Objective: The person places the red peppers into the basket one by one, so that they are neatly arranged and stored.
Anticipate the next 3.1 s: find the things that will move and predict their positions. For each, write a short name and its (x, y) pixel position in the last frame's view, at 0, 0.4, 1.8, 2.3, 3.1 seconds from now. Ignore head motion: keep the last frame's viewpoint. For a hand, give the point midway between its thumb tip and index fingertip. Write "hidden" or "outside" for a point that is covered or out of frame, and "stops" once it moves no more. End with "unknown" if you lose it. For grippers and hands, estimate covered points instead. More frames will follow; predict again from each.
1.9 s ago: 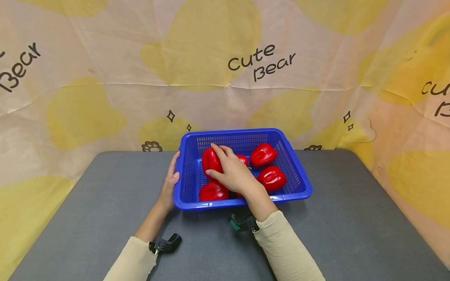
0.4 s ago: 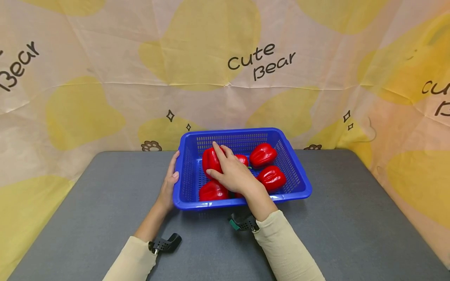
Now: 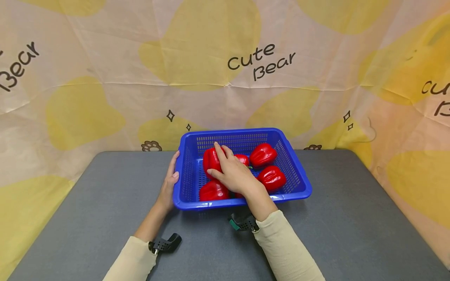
red bell pepper: (215, 162) (216, 162) (209, 165) stops
right hand: (208, 157) (209, 157) (208, 166) (208, 164) (256, 155)

